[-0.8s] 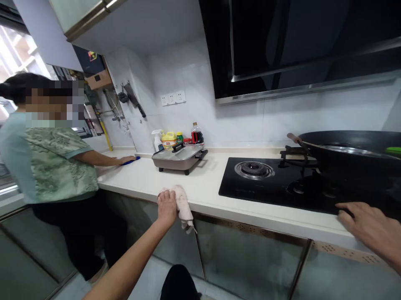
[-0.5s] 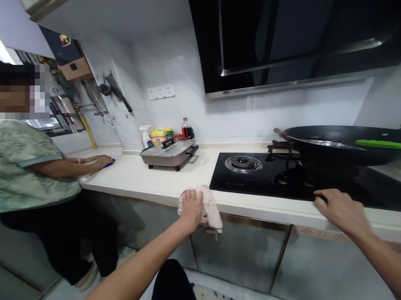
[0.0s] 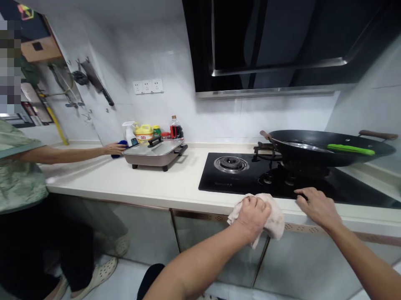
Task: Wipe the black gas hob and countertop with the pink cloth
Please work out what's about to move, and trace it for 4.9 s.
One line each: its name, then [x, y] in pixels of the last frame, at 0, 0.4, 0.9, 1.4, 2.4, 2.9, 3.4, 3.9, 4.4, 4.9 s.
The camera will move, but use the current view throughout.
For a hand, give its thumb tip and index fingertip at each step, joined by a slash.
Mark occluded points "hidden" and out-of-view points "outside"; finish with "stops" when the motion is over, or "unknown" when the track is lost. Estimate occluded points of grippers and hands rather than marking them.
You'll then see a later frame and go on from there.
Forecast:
pink cloth: [263, 216] [201, 209] [186, 206] [230, 217] [257, 209] [330, 219] [363, 224] [392, 221] [369, 199] [351, 190]
left hand: [266, 215]/[268, 204] [199, 208]/[203, 198] [184, 209]/[190, 195] [247, 210]/[250, 203] [197, 184]/[196, 184] stops
right hand: [300, 197]/[296, 194] [301, 198]/[296, 193] [298, 195]/[296, 193] [237, 209]/[237, 192] [254, 217]/[252, 198] [329, 224]/[324, 201] [370, 231]/[357, 205] [391, 198]/outside [356, 181]/[374, 176] [334, 175]/[335, 177]

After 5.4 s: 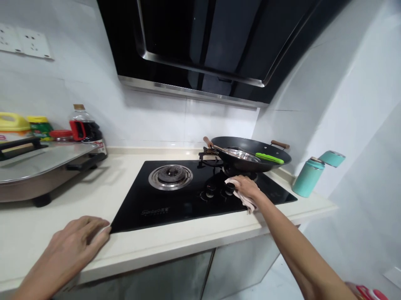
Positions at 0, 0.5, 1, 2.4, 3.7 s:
pink cloth: [244, 194] [249, 206] [234, 217] [188, 207] [215, 180]
left hand: [110, 229]/[110, 229] [109, 229]/[110, 229] [108, 231]/[111, 228] [103, 234]/[108, 233] [104, 232]/[108, 232]
right hand: [234, 182]/[230, 180] [240, 191]/[234, 188] [224, 199]/[224, 198] [184, 212]/[176, 201] [212, 184]/[216, 178]

